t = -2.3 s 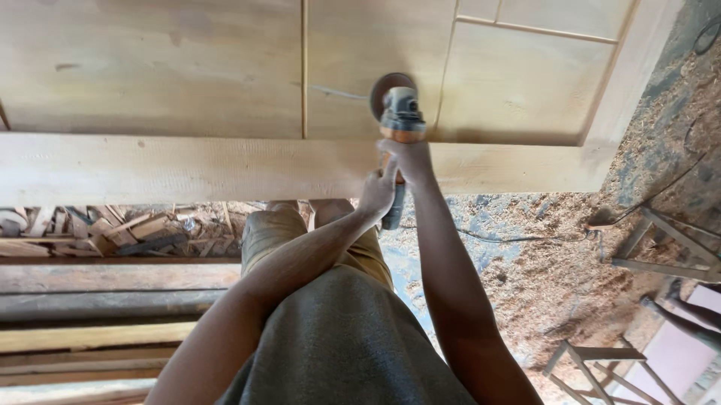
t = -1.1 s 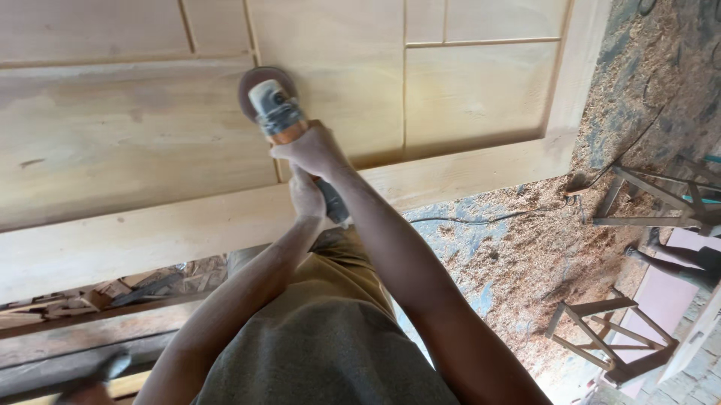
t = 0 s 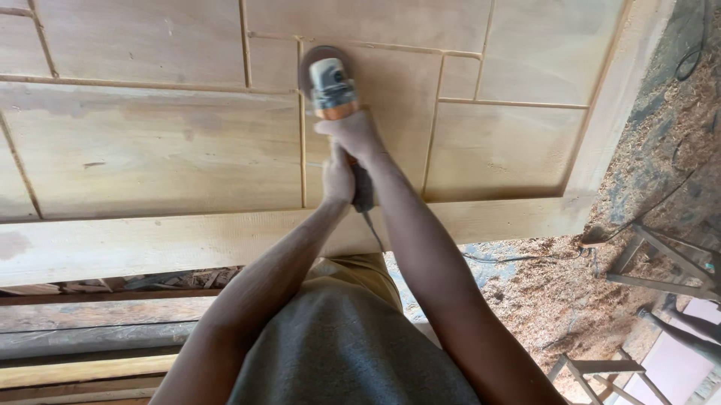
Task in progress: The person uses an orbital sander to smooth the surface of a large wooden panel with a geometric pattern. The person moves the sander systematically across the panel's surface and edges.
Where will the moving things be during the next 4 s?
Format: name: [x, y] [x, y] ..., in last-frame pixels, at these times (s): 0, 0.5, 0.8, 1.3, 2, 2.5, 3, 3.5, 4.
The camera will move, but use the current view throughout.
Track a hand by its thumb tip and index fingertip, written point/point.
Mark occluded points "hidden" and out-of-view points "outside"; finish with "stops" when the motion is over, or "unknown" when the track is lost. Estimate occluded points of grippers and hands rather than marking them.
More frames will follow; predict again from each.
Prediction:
orange and grey corded disc sander: [333, 102] [334, 94] [466, 95] [386, 91] [493, 90] [334, 70] [241, 58] [479, 55] [449, 33]
left hand: [335, 142]/[357, 151] [343, 134]/[363, 145] [454, 131]/[450, 160] [381, 132]/[395, 147] [471, 125]/[470, 145] [331, 112]/[356, 136] [262, 104]/[294, 104] [468, 91]/[467, 123] [438, 73]/[436, 92]
right hand: [319, 127]/[325, 120] [324, 124]/[332, 116] [442, 114]/[446, 106] [371, 109]/[376, 100] [471, 106]/[473, 100] [314, 95]/[319, 86] [242, 93]/[257, 79] [456, 73]/[459, 67] [425, 51]/[429, 45]

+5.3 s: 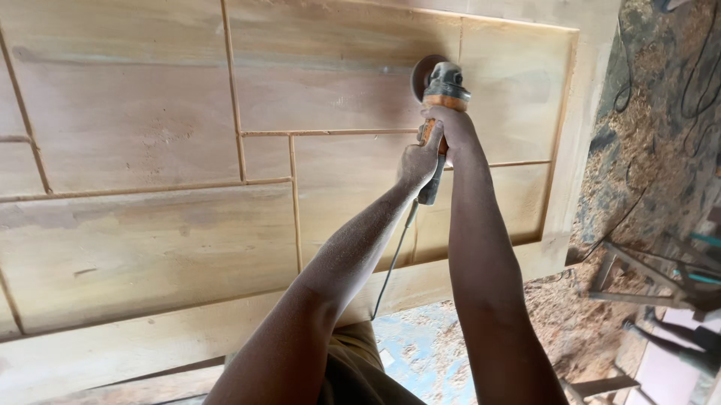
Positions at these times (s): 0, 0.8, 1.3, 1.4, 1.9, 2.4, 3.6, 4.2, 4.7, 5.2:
orange and grey corded disc sander: [445, 98] [206, 72] [424, 50] [438, 53] [287, 40] [356, 37] [226, 34] [361, 51] [305, 33] [300, 29]
left hand: [436, 138]/[431, 158] [231, 118]/[270, 116] [421, 90]/[432, 123] [432, 90]/[437, 124] [293, 86]/[326, 107] [360, 80]/[384, 103] [230, 77]/[266, 94] [347, 86]/[366, 120] [306, 75]/[337, 106] [307, 74]/[337, 103]
right hand: [423, 117]/[424, 114] [211, 108]/[224, 98] [406, 78]/[409, 75] [418, 77]/[420, 74] [277, 78]/[286, 70] [346, 74]/[351, 66] [213, 73]/[224, 65] [332, 74]/[338, 72] [290, 66]/[302, 61] [291, 70]/[304, 61]

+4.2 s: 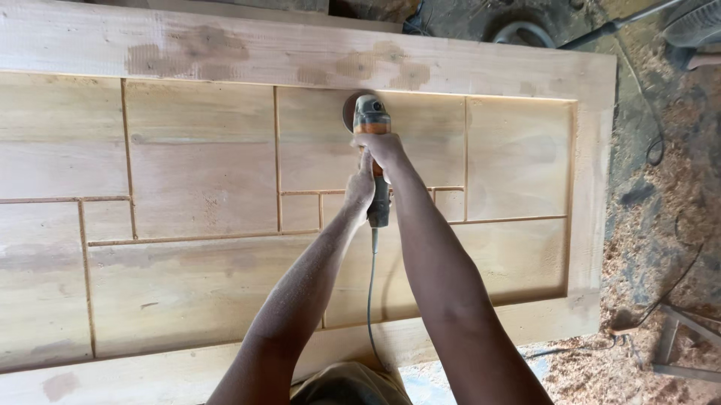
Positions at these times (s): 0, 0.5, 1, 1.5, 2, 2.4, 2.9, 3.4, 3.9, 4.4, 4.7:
orange and grey corded disc sander: [372, 124] [326, 114] [322, 112] [390, 127] [454, 161] [424, 145] [312, 159] [422, 171] [339, 192] [388, 203] [293, 213]
left hand: [361, 152]/[380, 178] [327, 145]/[354, 168] [326, 145]/[354, 166] [380, 154]/[396, 181] [443, 194]/[445, 213] [424, 184]/[425, 187] [322, 191]/[348, 197] [415, 205]/[420, 221] [349, 224]/[370, 225] [392, 241]/[397, 244] [304, 250]/[321, 247]
right hand: [348, 143]/[354, 141] [314, 140]/[325, 135] [315, 143]/[327, 135] [366, 144]/[373, 143] [432, 174]/[437, 170] [409, 162]/[411, 159] [307, 182]/[316, 177] [401, 188]/[403, 183] [343, 212]/[349, 205] [374, 222]/[378, 216] [288, 241]/[295, 233]

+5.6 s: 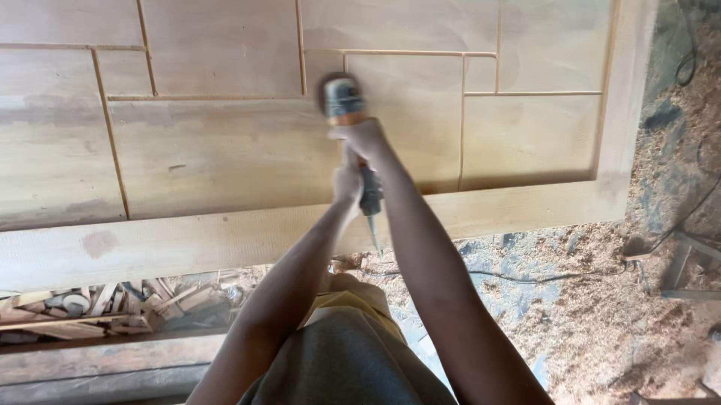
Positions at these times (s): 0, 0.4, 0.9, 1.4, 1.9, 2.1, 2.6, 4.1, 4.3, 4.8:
orange and grey corded disc sander: [346, 111] [509, 142] [698, 224] [467, 204] [331, 184] [304, 175] [313, 174] [349, 152] [333, 148] [293, 159]
left hand: [350, 148]/[371, 169] [447, 242]/[446, 243] [408, 288]/[406, 289] [367, 282]/[370, 277] [324, 216]/[348, 221] [301, 207]/[326, 201] [310, 205]/[334, 206] [340, 177]/[365, 201] [324, 175]/[352, 199] [293, 192]/[325, 198]
right hand: [335, 137]/[342, 134] [487, 155]/[491, 147] [660, 227]/[669, 212] [445, 221]/[450, 208] [322, 210]/[326, 203] [298, 200]/[305, 195] [307, 199]/[316, 194] [333, 169]/[338, 166] [318, 168]/[324, 163] [284, 182]/[291, 174]

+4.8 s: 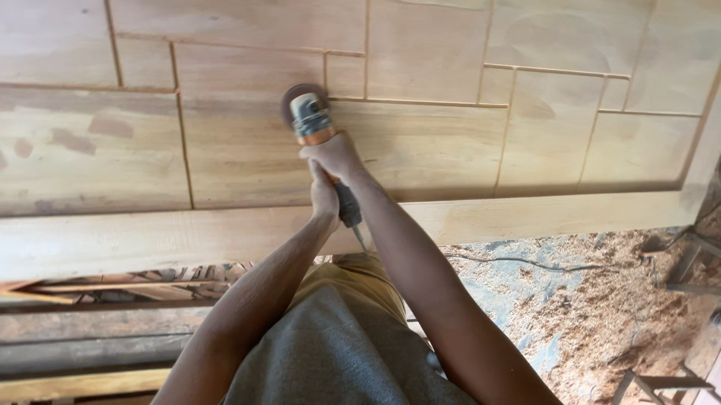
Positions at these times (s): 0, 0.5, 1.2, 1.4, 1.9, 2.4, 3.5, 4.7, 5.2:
orange and grey corded disc sander: [314, 128] [397, 133] [420, 140] [451, 148] [424, 159] [374, 161] [402, 177] [336, 183] [292, 193]
left hand: [312, 163]/[342, 171] [378, 166]/[393, 176] [408, 166]/[423, 180] [435, 171]/[443, 191] [408, 182]/[418, 209] [362, 186]/[384, 208] [392, 207]/[412, 215] [325, 210]/[344, 227] [291, 223]/[318, 222]
right hand: [305, 152]/[312, 144] [378, 151]/[382, 151] [404, 157]/[406, 155] [431, 162]/[434, 161] [405, 172]/[408, 170] [355, 178]/[361, 176] [384, 197]/[390, 186] [315, 204]/[322, 196] [283, 216]/[291, 204]

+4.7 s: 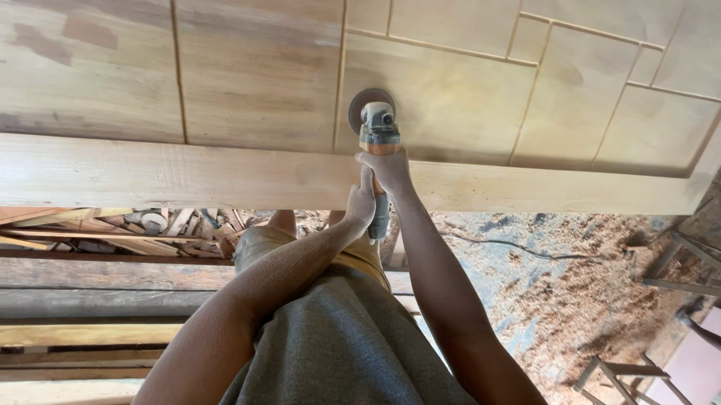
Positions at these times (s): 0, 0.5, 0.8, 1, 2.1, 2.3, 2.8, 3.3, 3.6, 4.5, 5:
orange and grey corded disc sander: [380, 141] [333, 147] [414, 145] [453, 146] [418, 139] [382, 133] [353, 129] [451, 120] [401, 109] [252, 81] [403, 95]
left hand: [364, 168]/[377, 188] [329, 177]/[352, 181] [405, 176]/[420, 193] [440, 174]/[452, 195] [403, 165]/[414, 190] [368, 160]/[385, 185] [353, 160]/[379, 170] [434, 146]/[442, 174] [387, 135]/[403, 167] [259, 120]/[292, 122] [395, 125]/[414, 151]
right hand: [359, 159]/[366, 152] [325, 168]/[333, 157] [396, 167]/[403, 159] [433, 165]/[438, 158] [397, 153]/[401, 148] [363, 148]/[368, 141] [343, 154]/[350, 144] [431, 133]/[433, 130] [383, 124]/[386, 121] [252, 112]/[266, 108] [386, 117]/[392, 113]

